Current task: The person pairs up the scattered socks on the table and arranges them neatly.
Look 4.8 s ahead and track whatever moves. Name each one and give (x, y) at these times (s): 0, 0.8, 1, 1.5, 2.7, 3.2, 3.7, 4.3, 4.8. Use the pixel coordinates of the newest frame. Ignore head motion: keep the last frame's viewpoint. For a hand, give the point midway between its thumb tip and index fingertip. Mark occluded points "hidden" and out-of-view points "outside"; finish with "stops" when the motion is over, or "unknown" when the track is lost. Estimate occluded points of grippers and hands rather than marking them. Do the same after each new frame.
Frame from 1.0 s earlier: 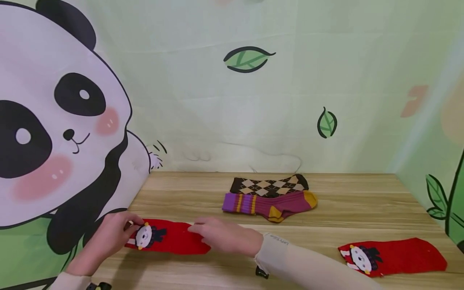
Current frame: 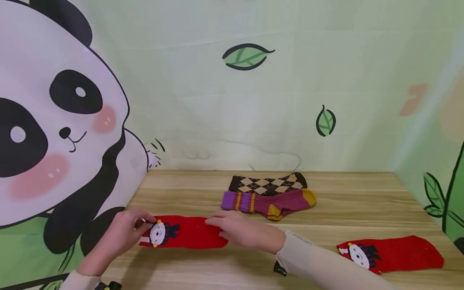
red sock with cartoon figure: (184, 232) (208, 230) (215, 230) (231, 232) (266, 239) (274, 246) (275, 251) (275, 254) (275, 255)
left hand: (158, 217) (175, 218) (181, 219) (196, 221) (228, 226) (234, 231) (235, 234) (237, 239) (237, 240)
right hand: (212, 222) (233, 219) (240, 219) (256, 221) (287, 229) (293, 237) (294, 240) (294, 244) (295, 246)

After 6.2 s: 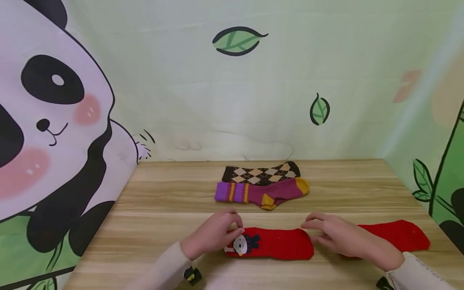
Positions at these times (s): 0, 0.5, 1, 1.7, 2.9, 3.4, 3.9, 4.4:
red sock with cartoon figure: (386, 234) (386, 234) (386, 234) (386, 234) (386, 234) (386, 234) (386, 234) (376, 238)
left hand: (240, 224) (268, 219) (294, 215) (327, 216) (342, 234) (339, 235) stops
right hand: (298, 228) (321, 210) (347, 205) (361, 204) (376, 218) (379, 221) stops

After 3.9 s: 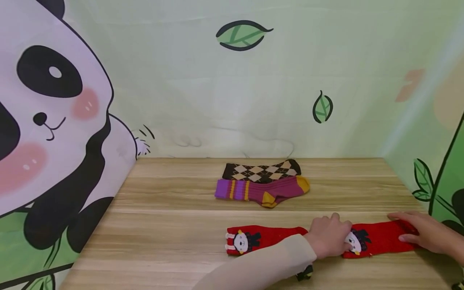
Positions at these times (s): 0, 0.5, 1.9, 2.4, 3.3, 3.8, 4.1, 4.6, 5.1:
red sock with cartoon figure: (381, 238) (381, 239) (383, 239) (385, 237) (384, 229) (380, 225) (375, 223) (364, 222) (348, 221)
left hand: (339, 233) (339, 233) (336, 232) (334, 229) (327, 222) (321, 218) (318, 216) (307, 212) (293, 210)
right hand: (378, 221) (379, 221) (383, 224) (393, 219) (394, 211) (389, 208) (385, 207) (375, 206) (362, 204)

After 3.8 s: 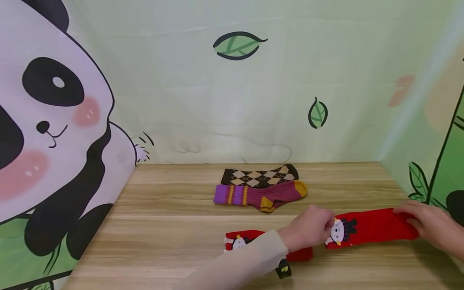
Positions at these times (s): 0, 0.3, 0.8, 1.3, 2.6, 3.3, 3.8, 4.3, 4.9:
red sock with cartoon figure: (372, 226) (367, 224) (356, 223) (341, 221) (290, 228) (273, 235) (269, 237) (270, 240) (270, 243)
left hand: (319, 222) (315, 220) (304, 216) (290, 214) (244, 216) (229, 222) (225, 223) (228, 225) (229, 228)
right hand: (385, 212) (381, 210) (371, 209) (359, 207) (313, 214) (297, 220) (293, 223) (292, 225) (291, 230)

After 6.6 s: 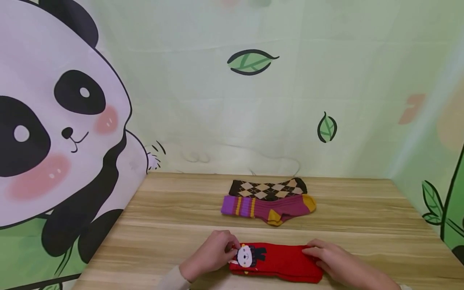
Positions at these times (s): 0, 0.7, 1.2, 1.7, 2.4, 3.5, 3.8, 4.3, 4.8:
red sock with cartoon figure: (276, 261) (276, 261) (276, 261) (276, 261) (276, 260) (271, 240) (271, 236) (271, 232) (271, 231)
left hand: (236, 242) (245, 247) (245, 258) (245, 261) (244, 259) (243, 240) (243, 236) (244, 232) (244, 231)
right hand: (299, 251) (288, 254) (286, 262) (288, 264) (287, 263) (283, 240) (283, 236) (284, 232) (283, 231)

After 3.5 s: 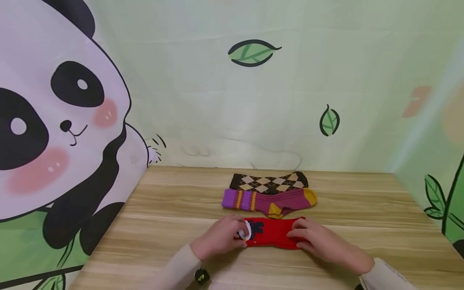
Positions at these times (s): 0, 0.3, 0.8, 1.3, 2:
left hand: (244, 233) (244, 229) (244, 225) (244, 224) (242, 217)
right hand: (284, 234) (284, 230) (284, 225) (284, 224) (287, 219)

